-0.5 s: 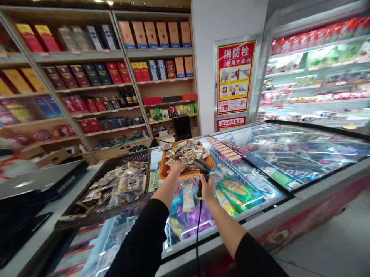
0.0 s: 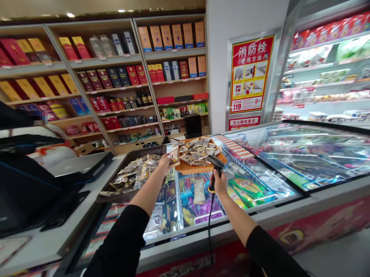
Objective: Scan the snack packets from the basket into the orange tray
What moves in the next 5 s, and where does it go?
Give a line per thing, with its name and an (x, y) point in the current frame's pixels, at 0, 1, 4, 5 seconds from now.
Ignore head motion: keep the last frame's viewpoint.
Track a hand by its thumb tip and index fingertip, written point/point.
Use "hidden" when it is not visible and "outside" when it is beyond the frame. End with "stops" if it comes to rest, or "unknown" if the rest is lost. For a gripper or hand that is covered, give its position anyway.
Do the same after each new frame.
black handheld barcode scanner: (217, 168) (191, 179) (195, 177) (212, 166)
right hand: (213, 169)/(214, 174) (189, 184)/(190, 187) (193, 182)/(193, 185) (209, 169)/(210, 175)

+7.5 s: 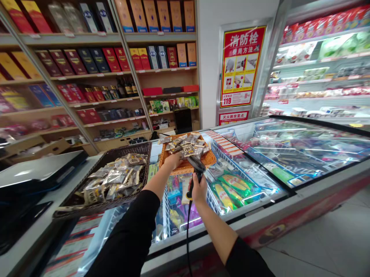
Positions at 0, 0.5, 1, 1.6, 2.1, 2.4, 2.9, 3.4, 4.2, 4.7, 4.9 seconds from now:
black handheld barcode scanner: (197, 169) (184, 175) (179, 178) (180, 177) (181, 179) (183, 178) (182, 179) (188, 177) (202, 166) (196, 169) (182, 177)
small clear snack packet: (183, 154) (161, 157) (162, 158) (162, 158) (162, 159) (162, 159) (162, 160) (149, 153) hidden hidden hidden
small clear snack packet: hidden hidden hidden hidden hidden hidden hidden hidden (185, 151) (168, 153) (162, 161)
left hand: (184, 161)/(182, 158) (160, 160)/(158, 159) (159, 164)/(158, 161) (159, 164)/(158, 160) (160, 164)/(158, 160) (159, 164)/(157, 160) (160, 164)/(157, 161) (143, 163)/(142, 154) (192, 159)/(188, 153) (167, 156)/(167, 157) (159, 164)/(159, 162)
right hand: (195, 173)/(194, 178) (182, 184)/(183, 186) (178, 187)/(179, 187) (179, 187)/(179, 189) (180, 187)/(181, 191) (181, 187)/(183, 191) (181, 189)/(182, 191) (184, 185)/(186, 187) (199, 168)/(200, 175) (191, 174)/(193, 179) (179, 185)/(180, 188)

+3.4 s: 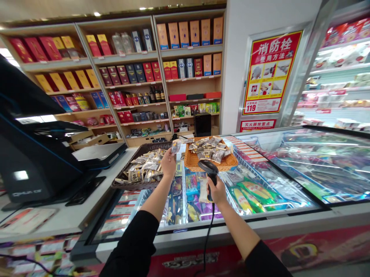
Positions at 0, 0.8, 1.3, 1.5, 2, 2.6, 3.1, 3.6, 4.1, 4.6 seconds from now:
black handheld barcode scanner: (210, 172) (224, 164) (218, 166) (205, 171) (206, 172) (219, 170) (235, 173) (219, 173) (202, 173) (201, 173)
small clear snack packet: hidden (207, 150) (192, 150) (187, 156) (189, 158) hidden hidden hidden hidden hidden
small clear snack packet: hidden hidden hidden hidden hidden hidden (213, 152) (202, 150) (183, 155) (183, 155)
left hand: (173, 155)/(172, 148) (213, 159)/(209, 153) (191, 152)/(191, 154) (184, 158)/(184, 156) (184, 160)/(187, 156) (172, 162)/(172, 156) (217, 155)/(215, 151) (204, 151)/(203, 150) (184, 157)/(182, 155) (182, 156)/(181, 153)
right hand: (207, 177)/(207, 180) (221, 166)/(221, 173) (214, 169)/(214, 174) (203, 177)/(203, 180) (204, 179)/(204, 180) (217, 173)/(216, 178) (233, 173)/(229, 178) unknown

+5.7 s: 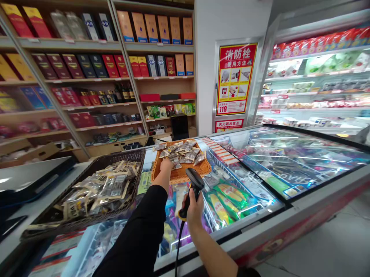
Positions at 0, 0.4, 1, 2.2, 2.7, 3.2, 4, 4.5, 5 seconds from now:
black handheld barcode scanner: (195, 184) (194, 185) (174, 192) (184, 191) (204, 185) (209, 187) (171, 192) (174, 191) (190, 186)
small clear snack packet: hidden (173, 163) (160, 167) hidden hidden hidden hidden hidden hidden
small clear snack packet: hidden hidden hidden hidden hidden (198, 155) (156, 168) (152, 166) hidden
right hand: (192, 188)/(192, 193) (190, 190)/(190, 194) (171, 204)/(172, 203) (180, 198)/(182, 202) (202, 189)/(200, 194) (209, 188)/(205, 193) (171, 205)/(172, 203) (172, 204)/(175, 203) (187, 188)/(189, 193)

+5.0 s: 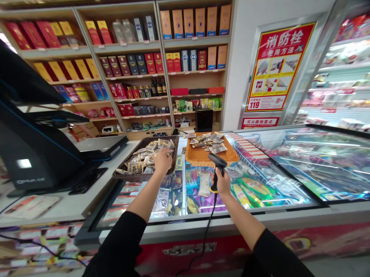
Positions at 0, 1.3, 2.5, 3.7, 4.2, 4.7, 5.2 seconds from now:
black handheld barcode scanner: (219, 165) (220, 158) (193, 167) (234, 154) (229, 156) (198, 166) (199, 166)
small clear snack packet: hidden hidden hidden hidden (202, 145) (182, 146) (184, 147)
right hand: (216, 166)/(216, 171) (220, 160)/(220, 165) (192, 175)/(192, 177) (232, 155)/(231, 160) (225, 159)/(225, 163) (196, 174)/(198, 177) (197, 175)/(198, 177)

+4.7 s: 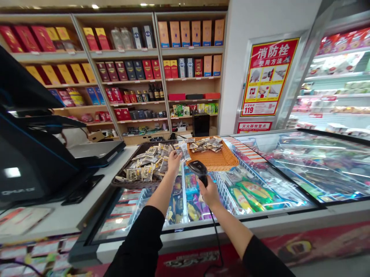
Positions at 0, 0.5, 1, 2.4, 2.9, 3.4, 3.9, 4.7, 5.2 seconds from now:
black handheld barcode scanner: (200, 172) (200, 172) (209, 171) (233, 170) (233, 168) (229, 167) (199, 170) (200, 173) (212, 169)
small clear snack packet: hidden hidden hidden hidden (199, 159) (193, 151) (179, 155) (185, 156) hidden
left hand: (182, 152)/(179, 152) (184, 154)/(182, 152) (169, 159)/(172, 152) (199, 170)/(202, 172) (197, 165)/(202, 162) (192, 152)/(192, 151) (179, 158)/(177, 156) (184, 161)/(183, 156) (166, 157)/(163, 144)
right hand: (198, 180)/(200, 182) (199, 181)/(200, 183) (208, 176)/(207, 180) (231, 171)/(230, 176) (232, 170)/(231, 176) (227, 171)/(227, 176) (197, 176)/(197, 179) (197, 180)/(196, 182) (211, 174)/(210, 178)

